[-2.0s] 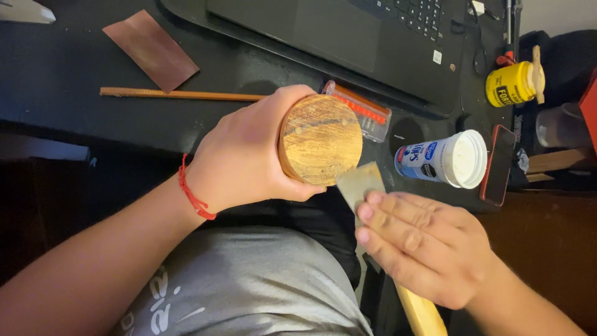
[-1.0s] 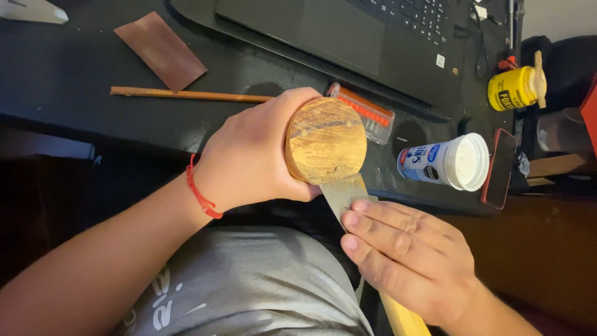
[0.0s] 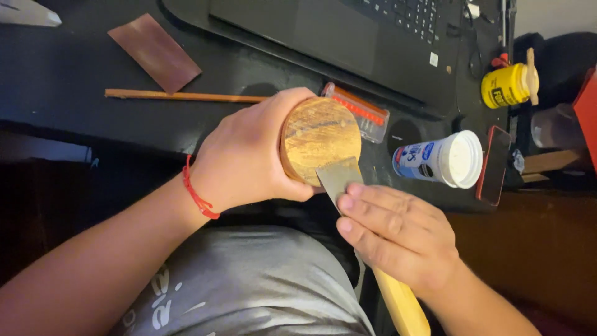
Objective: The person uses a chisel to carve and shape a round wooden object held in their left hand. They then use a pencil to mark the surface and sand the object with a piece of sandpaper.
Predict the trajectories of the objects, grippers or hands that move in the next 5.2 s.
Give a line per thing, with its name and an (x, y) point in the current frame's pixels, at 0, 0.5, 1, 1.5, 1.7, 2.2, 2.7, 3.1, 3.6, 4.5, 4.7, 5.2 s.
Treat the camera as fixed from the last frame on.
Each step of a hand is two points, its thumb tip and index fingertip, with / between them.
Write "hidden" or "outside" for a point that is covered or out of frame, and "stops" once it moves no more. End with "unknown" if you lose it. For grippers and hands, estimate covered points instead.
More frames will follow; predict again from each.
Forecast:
round wooden mug: (321, 141) (320, 142) (319, 142) (316, 142) (315, 142) (321, 143) (320, 142) (320, 134) (340, 144) (325, 142) (328, 144) (329, 147)
putty knife with wooden handle: (372, 247) (495, 170) (426, 94) (399, 104) (396, 107) (452, 130) (404, 142) (395, 170) (388, 190) (414, 118) (405, 125) (391, 141)
left hand: (311, 186)/(314, 102) (318, 192)/(313, 99) (319, 192)/(318, 115) (322, 191)/(317, 117) (324, 189)/(319, 112) (324, 192)/(313, 107) (328, 188)/(312, 115) (332, 181)/(305, 105) (338, 176)/(313, 76) (320, 193)/(329, 103) (324, 196)/(325, 103) (334, 198)/(320, 114)
right hand: (343, 229)/(341, 224) (458, 167)/(485, 144) (424, 67)/(419, 48) (374, 95)/(393, 86) (369, 99)/(388, 92) (439, 105)/(465, 105) (395, 123)/(412, 129) (390, 146)/(411, 155) (385, 157)/(385, 176) (441, 90)/(423, 104) (430, 98)/(415, 114) (413, 117)/(399, 131)

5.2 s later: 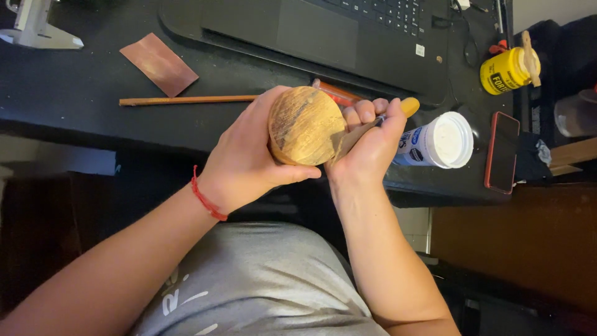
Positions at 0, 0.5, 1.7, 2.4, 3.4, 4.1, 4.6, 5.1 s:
round wooden mug: (306, 128) (310, 127) (337, 135) (309, 126) (310, 128) stops
putty knife with wooden handle: (375, 126) (391, 182) (515, 203) (530, 221) (386, 205) (385, 206) (391, 201) (375, 202)
left hand: (318, 178)/(300, 102) (317, 179)/(289, 63) (326, 102)/(322, 61) (320, 175)/(309, 75) (307, 177)/(315, 84) (309, 178)/(317, 85) stops
right hand: (394, 101)/(381, 115) (401, 156)/(390, 174) (527, 182)/(510, 191) (577, 220)/(522, 210) (373, 214)/(374, 203) (372, 213)/(367, 210) (377, 217)/(368, 210) (367, 223)/(365, 224)

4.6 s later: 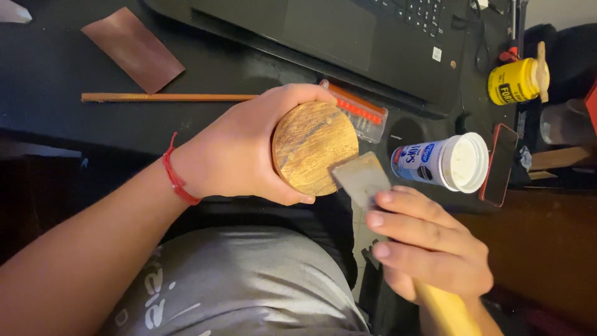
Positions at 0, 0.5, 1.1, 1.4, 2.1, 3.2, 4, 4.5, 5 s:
round wooden mug: (315, 148) (315, 151) (316, 151) (316, 151) (314, 149) (17, 286) (80, 283) outside (20, 292)
putty knife with wooden handle: (403, 247) (389, 255) (375, 265) (395, 262) (503, 249) (398, 216) (335, 153) (327, 150) (321, 155)
left hand: (309, 206)/(326, 101) (306, 207)/(326, 103) (309, 207)/(324, 104) (310, 208)/(324, 104) (305, 208)/(327, 94) (55, 321)/outside (138, 308)/outside (75, 328)/outside (76, 329)/outside
right hand: (386, 265)/(376, 252) (380, 283)/(376, 280) (346, 297)/(372, 293) (365, 245)/(380, 239) (547, 261)/(516, 228) (393, 245)/(387, 212) (353, 179)/(356, 163) (333, 168)/(334, 149) (275, 62)/(265, 68)

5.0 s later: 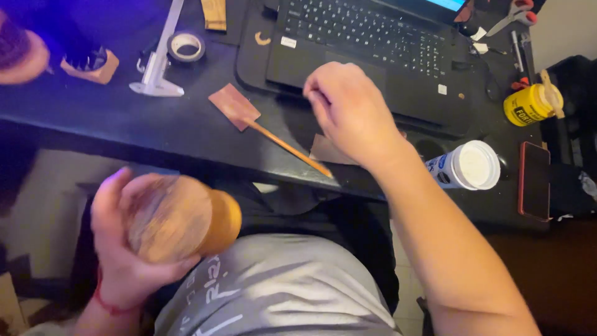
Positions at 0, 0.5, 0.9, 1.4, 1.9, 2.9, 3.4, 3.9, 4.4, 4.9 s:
round wooden mug: (182, 219) (215, 211) (231, 216) (325, 256) (331, 255) (329, 263) (328, 264) (321, 259) stops
orange pencil: (288, 147) (281, 143) (464, 141) (457, 250) (450, 258) (461, 267) (440, 257) (427, 258) (436, 251) (461, 263)
left hand: (198, 260)/(127, 174) (230, 253)/(175, 166) (242, 258)/(196, 160) (326, 298)/(319, 203) (336, 296)/(330, 206) (339, 310)/(326, 200) (335, 310)/(324, 204) (332, 303)/(315, 203) (331, 302)/(316, 206) (329, 295)/(317, 215)
right hand: (318, 94)/(312, 98) (295, 149)/(296, 149) (466, 138)/(477, 127) (469, 256)/(463, 246) (465, 259)/(454, 253) (462, 274)/(473, 272) (443, 262)/(443, 254) (428, 263)/(432, 256) (437, 254)/(432, 248) (430, 268)/(445, 257)

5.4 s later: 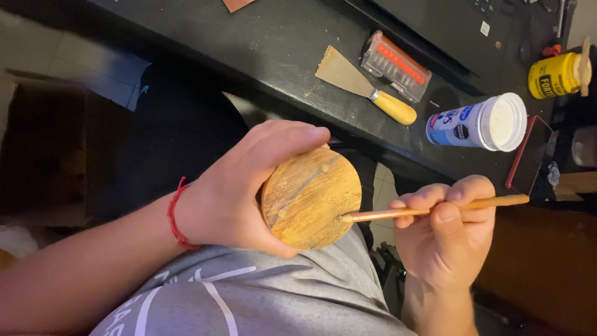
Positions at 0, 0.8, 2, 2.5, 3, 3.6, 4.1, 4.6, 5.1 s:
round wooden mug: (311, 198) (312, 200) (153, 133) outside outside outside outside outside outside
orange pencil: (435, 208) (434, 197) (292, 77) (343, 34) stops
piece of sandpaper: (237, 5) (237, 5) (237, 5) outside (26, 86) outside outside outside outside
left hand: (308, 251)/(323, 136) (313, 248)/(324, 146) (196, 189)/(74, 35) (58, 157)/outside outside outside outside outside outside
right hand: (444, 209)/(450, 204) (458, 184)/(443, 194) (319, 77)/(287, 63) outside (15, 71)/outside outside outside outside outside

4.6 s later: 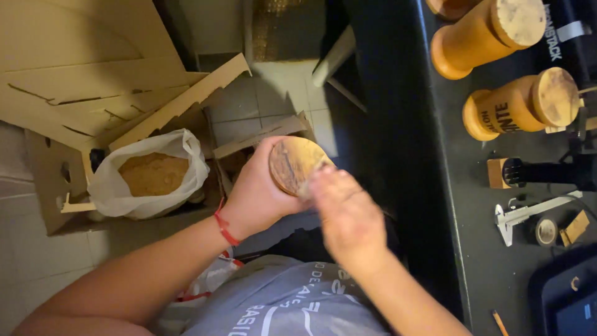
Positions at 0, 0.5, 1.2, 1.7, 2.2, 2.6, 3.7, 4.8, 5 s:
round wooden mug: (298, 168) (290, 172) (293, 172) (302, 176) (306, 186) (307, 186) (309, 180) (309, 175) (306, 175)
piece of sandpaper: (314, 182) (323, 163) (350, 168) (322, 187) (338, 170) (314, 195) (308, 189) (300, 165) (308, 186)
left hand: (320, 196)/(295, 139) (305, 202)/(286, 149) (306, 203)/(288, 147) (312, 209)/(301, 152) (316, 217)/(307, 163) (317, 218)/(310, 166) (314, 206)/(310, 165) (312, 206)/(312, 160) (311, 211)/(306, 155)
right hand: (319, 195)/(310, 182) (325, 186)/(309, 174) (365, 158)/(370, 167) (320, 213)/(312, 204) (346, 185)/(332, 180) (306, 223)/(302, 214) (303, 214)/(296, 202) (314, 187)/(294, 184) (308, 214)/(297, 204)

